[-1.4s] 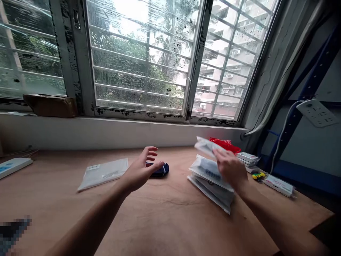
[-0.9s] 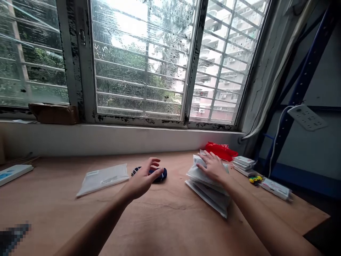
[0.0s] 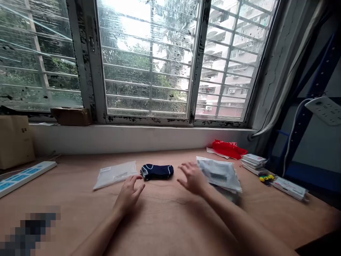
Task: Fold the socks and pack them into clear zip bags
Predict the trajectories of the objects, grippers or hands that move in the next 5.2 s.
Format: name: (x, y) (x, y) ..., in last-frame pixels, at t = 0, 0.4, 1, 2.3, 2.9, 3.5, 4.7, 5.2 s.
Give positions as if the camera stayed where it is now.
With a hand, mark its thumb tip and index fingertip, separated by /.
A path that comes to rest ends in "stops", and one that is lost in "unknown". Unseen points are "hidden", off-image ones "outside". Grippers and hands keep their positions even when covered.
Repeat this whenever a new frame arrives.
stack of navy socks with white trim: (157, 171) (157, 171) (157, 171) (145, 186) (154, 191) (158, 189) stops
left hand: (144, 184)/(144, 181) (143, 188)/(144, 185) (143, 190)/(144, 187) (146, 196)/(146, 178) (145, 192)/(144, 179) (144, 190)/(145, 191) (143, 189)/(142, 181) (148, 200)/(149, 191)
right hand: (179, 179)/(179, 168) (167, 188)/(165, 177) (178, 186)/(178, 175) (160, 182)/(159, 181) (168, 196)/(166, 187) (169, 191)/(166, 181) (169, 193)/(166, 182) (168, 199)/(164, 183)

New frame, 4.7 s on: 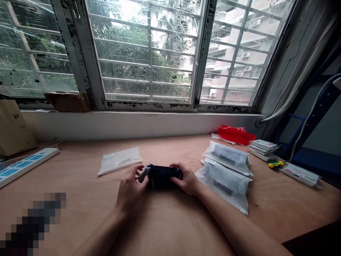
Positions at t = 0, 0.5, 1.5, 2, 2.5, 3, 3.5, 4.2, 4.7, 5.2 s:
stack of navy socks with white trim: (162, 177) (162, 180) (160, 178) (156, 178) (162, 178) (161, 182) (181, 182) (169, 193) (171, 191) (167, 152)
clear frosted zip bag: (120, 161) (120, 161) (120, 161) (120, 161) (120, 161) (120, 161) (121, 161) (157, 166) (157, 168) (160, 173)
left hand: (146, 175)/(145, 168) (152, 185)/(153, 177) (152, 180)/(158, 172) (153, 179)/(151, 166) (153, 185)/(152, 173) (153, 183)/(153, 175) (132, 170)/(127, 169) (146, 178)/(157, 172) (143, 175)/(147, 176) (152, 180)/(155, 182)
right hand: (173, 178)/(170, 168) (172, 185)/(168, 169) (167, 182)/(161, 167) (168, 180)/(161, 171) (173, 180)/(172, 174) (168, 188)/(166, 175) (173, 171)/(172, 174) (170, 185)/(163, 183) (172, 184)/(163, 181) (168, 150)/(160, 147)

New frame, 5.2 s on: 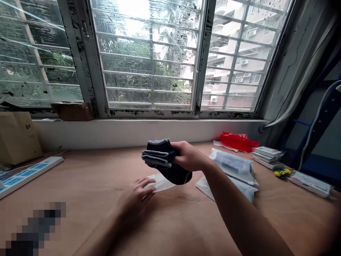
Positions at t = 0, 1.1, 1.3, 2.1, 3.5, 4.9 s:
stack of navy socks with white trim: (168, 161) (182, 144) (175, 138) (158, 164) (165, 163) (166, 171)
clear frosted zip bag: (161, 182) (166, 180) (167, 178) (165, 181) (159, 168) (168, 172)
left hand: (153, 190)/(156, 193) (152, 179)/(153, 184) (153, 179)/(157, 186) (156, 187)/(159, 176) (151, 142)/(148, 142) (167, 153)/(167, 153)
right hand: (169, 159)/(160, 157) (185, 141)/(178, 139) (181, 141)/(176, 138) (169, 161)/(155, 156) (166, 156)/(162, 154) (157, 177)/(156, 173)

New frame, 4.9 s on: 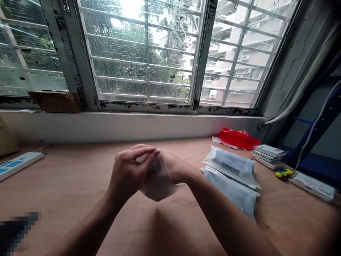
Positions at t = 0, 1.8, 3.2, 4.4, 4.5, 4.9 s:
stack of navy socks with white trim: (156, 174) (157, 177) (139, 169) (192, 162) stops
clear frosted zip bag: (157, 178) (160, 178) (142, 163) (192, 162) stops
left hand: (158, 153)/(159, 152) (153, 149)/(152, 152) (124, 135)/(123, 137) (148, 152)/(145, 139) (154, 156)/(151, 145) (148, 192)/(151, 186)

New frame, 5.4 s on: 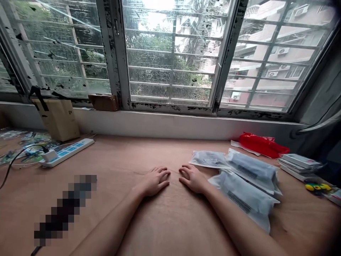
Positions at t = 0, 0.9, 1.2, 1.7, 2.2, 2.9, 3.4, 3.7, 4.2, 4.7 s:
stack of navy socks with white trim: (209, 159) (209, 159) (209, 159) (209, 159) (209, 159) (209, 159) (180, 164) (172, 163) (169, 167) (165, 167)
clear frosted zip bag: (209, 159) (209, 159) (209, 159) (209, 159) (209, 159) (209, 160) (181, 165) (172, 163) (166, 167) (163, 168)
right hand: (180, 178)/(179, 171) (180, 179)/(179, 172) (180, 179)/(179, 172) (180, 179)/(179, 172) (180, 179)/(179, 172) (189, 172)/(192, 165) (175, 187)/(168, 175) (186, 172)/(182, 165) (178, 179)/(176, 181) (179, 178)/(175, 178)

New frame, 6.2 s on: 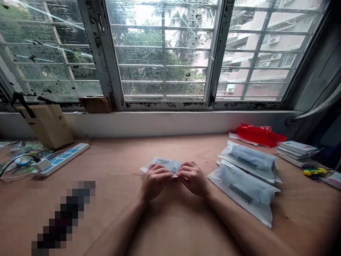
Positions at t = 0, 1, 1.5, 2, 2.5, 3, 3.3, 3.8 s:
stack of navy socks with white trim: (166, 166) (175, 164) (176, 167) (177, 168) (182, 169) (197, 160) (190, 167) (190, 168)
clear frosted zip bag: (164, 167) (174, 163) (174, 164) (175, 167) (167, 166) (155, 165) (155, 162) (140, 157)
left hand: (172, 176)/(174, 177) (163, 169)/(163, 169) (164, 171)/(167, 170) (171, 177)/(174, 174) (158, 168)/(160, 170) (131, 161)/(134, 157) (163, 173)/(168, 168) (150, 166)/(153, 162)
right hand: (177, 175)/(176, 178) (184, 166)/(181, 163) (182, 173)/(178, 161) (180, 170)/(178, 171) (190, 169)/(183, 164) (203, 153)/(197, 151) (194, 157)/(188, 156) (193, 157)/(188, 158)

